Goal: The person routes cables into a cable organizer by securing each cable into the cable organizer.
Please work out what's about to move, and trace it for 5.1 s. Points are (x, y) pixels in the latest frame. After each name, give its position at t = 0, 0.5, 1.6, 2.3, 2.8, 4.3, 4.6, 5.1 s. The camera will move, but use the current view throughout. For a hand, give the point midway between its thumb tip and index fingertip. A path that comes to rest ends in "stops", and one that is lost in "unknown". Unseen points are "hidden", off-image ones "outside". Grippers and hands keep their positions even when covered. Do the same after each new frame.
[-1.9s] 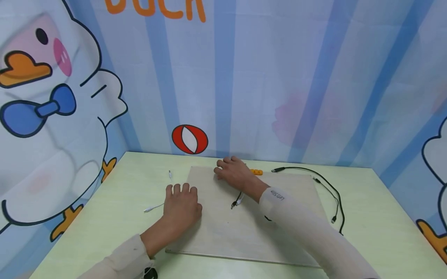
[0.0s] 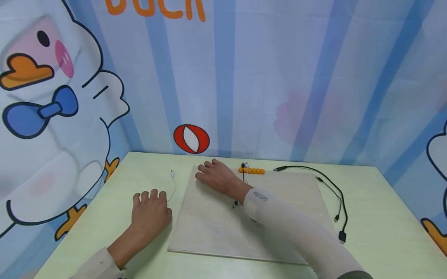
short white cable: (172, 195) (172, 195) (174, 196) (175, 194) (171, 196) (186, 201) (188, 200) (194, 199)
right hand: (204, 176) (197, 177) (183, 181) (185, 179) (185, 177) (202, 176) (203, 176) (208, 174)

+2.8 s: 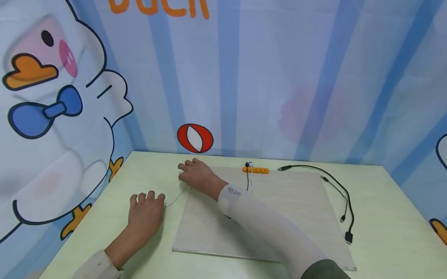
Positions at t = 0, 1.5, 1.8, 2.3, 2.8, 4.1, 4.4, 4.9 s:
short white cable: (177, 198) (191, 200) (193, 200) (198, 198) (208, 199) (230, 195) (235, 194) (243, 192)
left hand: (165, 200) (177, 203) (175, 202) (180, 203) (191, 204) (219, 200) (224, 201) (234, 200)
right hand: (189, 177) (205, 176) (206, 175) (212, 173) (220, 172) (236, 169) (239, 169) (243, 168)

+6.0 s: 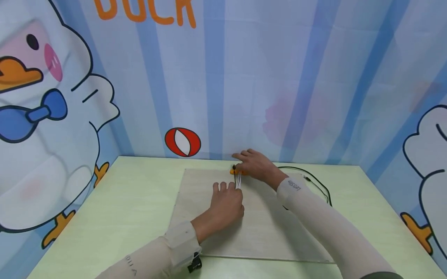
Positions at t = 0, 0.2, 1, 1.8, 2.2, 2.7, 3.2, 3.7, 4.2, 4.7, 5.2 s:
left hand: (238, 199) (240, 199) (243, 198) (244, 197) (243, 196) (242, 197) (239, 195) (240, 185) (244, 178) (250, 172) (264, 169)
right hand: (239, 167) (240, 167) (241, 167) (241, 165) (241, 164) (241, 167) (242, 166) (250, 167) (262, 175) (271, 190) (283, 202)

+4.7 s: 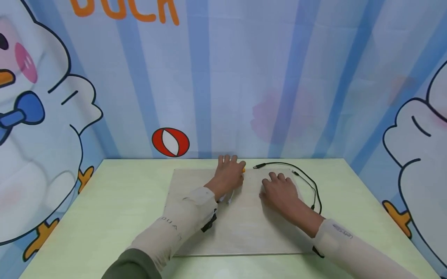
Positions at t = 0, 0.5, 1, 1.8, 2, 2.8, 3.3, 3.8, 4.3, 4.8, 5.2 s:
thin short black cable: (313, 188) (313, 188) (313, 188) (313, 188) (313, 188) (313, 188) (313, 188) (313, 188) (311, 186) (308, 187) (300, 192)
left hand: (240, 169) (254, 166) (267, 169) (281, 172) (284, 173) (294, 174) (294, 174) (296, 173) (296, 170) (292, 169) (284, 170)
right hand: (261, 186) (272, 197) (284, 204) (302, 208) (303, 207) (305, 206) (306, 206) (307, 205) (310, 205) (310, 203) (305, 201)

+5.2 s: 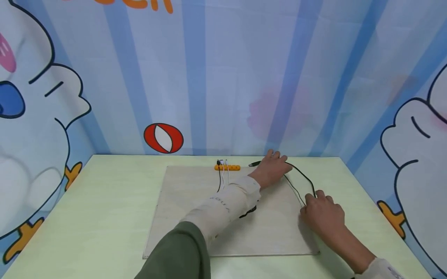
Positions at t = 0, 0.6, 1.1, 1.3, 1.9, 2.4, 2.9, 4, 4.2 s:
thin short black cable: (296, 191) (281, 193) (270, 191) (266, 189) (255, 188) (246, 185) (241, 182) (234, 179) (234, 179)
left hand: (280, 169) (268, 171) (258, 169) (255, 168) (247, 165) (239, 164) (235, 162) (231, 162) (230, 161)
right hand: (300, 201) (285, 204) (275, 202) (271, 201) (260, 199) (251, 197) (245, 195) (238, 192) (237, 192)

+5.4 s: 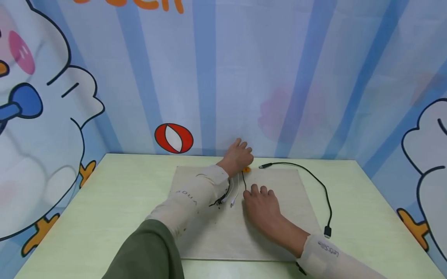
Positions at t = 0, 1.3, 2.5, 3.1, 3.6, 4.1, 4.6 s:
left hand: (242, 161) (281, 166) (297, 176) (308, 182) (308, 181) (304, 178) (304, 175)
right hand: (248, 195) (282, 208) (318, 225) (317, 224) (316, 224) (313, 225) (311, 226)

